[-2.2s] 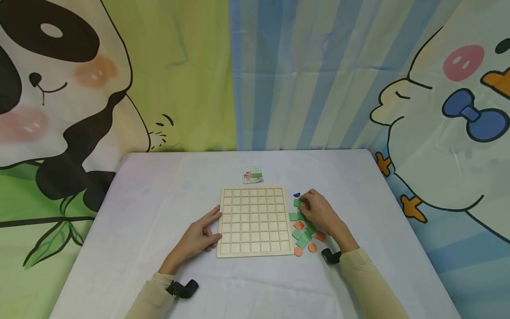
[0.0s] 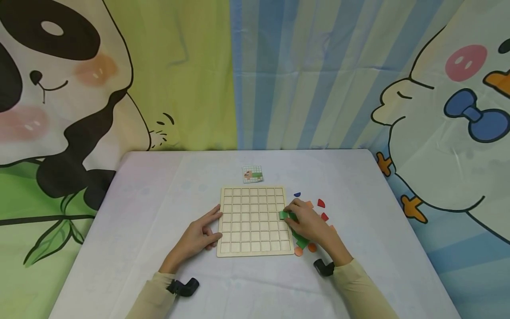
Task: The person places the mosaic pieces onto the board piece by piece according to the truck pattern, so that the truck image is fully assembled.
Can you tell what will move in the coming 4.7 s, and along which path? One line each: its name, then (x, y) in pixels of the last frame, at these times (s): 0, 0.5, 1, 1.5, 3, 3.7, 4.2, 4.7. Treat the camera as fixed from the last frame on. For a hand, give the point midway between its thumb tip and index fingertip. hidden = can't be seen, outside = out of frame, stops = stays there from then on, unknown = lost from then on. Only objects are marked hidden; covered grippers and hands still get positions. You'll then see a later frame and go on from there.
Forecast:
green square mosaic tile: (293, 216) (293, 216) (293, 216) (293, 216) (293, 215) (292, 216) (288, 220) (285, 222)
right hand: (282, 218) (281, 219) (281, 218) (290, 218) (293, 220) (293, 220) (289, 224) (285, 226)

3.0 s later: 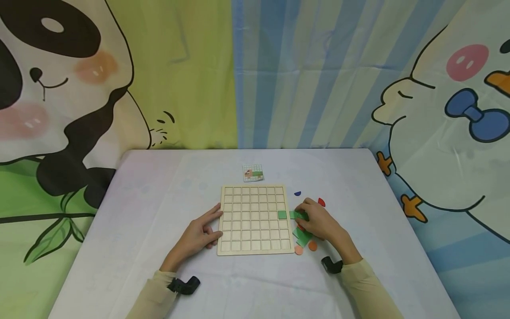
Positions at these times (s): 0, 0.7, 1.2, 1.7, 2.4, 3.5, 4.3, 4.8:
green square mosaic tile: (293, 214) (292, 215) (289, 219) (285, 221) stops
right hand: (294, 219) (293, 219) (289, 222) (286, 225) (284, 227) (284, 227) (298, 220) (301, 219)

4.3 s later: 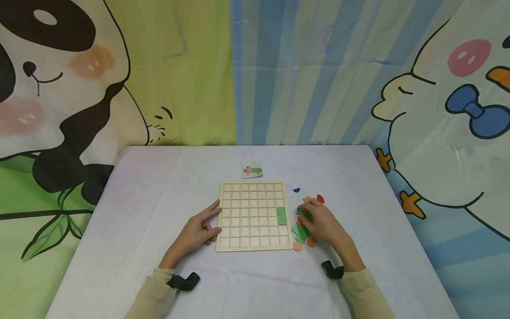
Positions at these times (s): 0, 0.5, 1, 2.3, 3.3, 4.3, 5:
green square mosaic tile: (300, 212) (300, 211) (300, 211) (299, 211) (291, 210) (281, 210) (274, 211)
right hand: (297, 216) (300, 215) (302, 215) (301, 215) (292, 214) (281, 214) (274, 214)

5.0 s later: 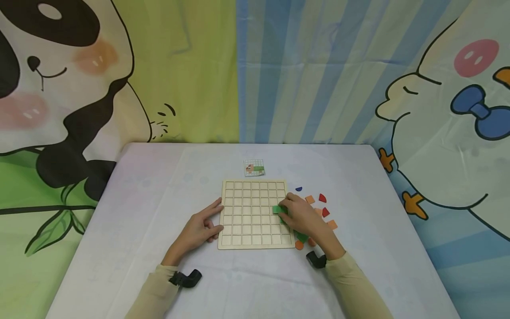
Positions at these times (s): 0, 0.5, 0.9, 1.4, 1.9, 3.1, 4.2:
right hand: (276, 213) (274, 213) (274, 212) (275, 213) (290, 213) (311, 215) (311, 216)

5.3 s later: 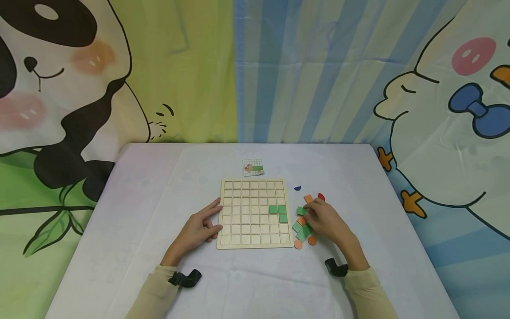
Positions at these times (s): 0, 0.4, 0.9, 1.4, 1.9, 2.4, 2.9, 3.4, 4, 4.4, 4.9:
green square mosaic tile: (301, 211) (294, 213) (286, 215) (279, 217) (275, 218) stops
right hand: (303, 216) (295, 218) (287, 219) (279, 220) (275, 222) (274, 222) (274, 222) (279, 222) (304, 220) (310, 224) (312, 228)

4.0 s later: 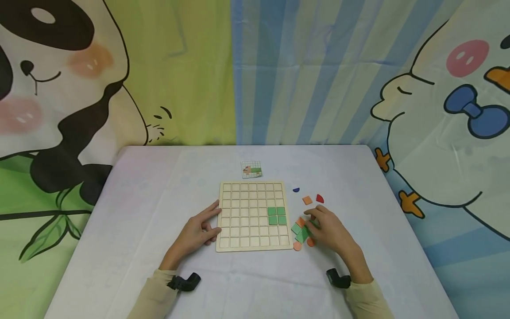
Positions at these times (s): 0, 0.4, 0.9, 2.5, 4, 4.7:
green square mosaic tile: hidden (310, 224) (310, 225) (309, 222) (283, 219) (272, 220)
right hand: (303, 222) (309, 226) (311, 229) (312, 226) (284, 224) (273, 225)

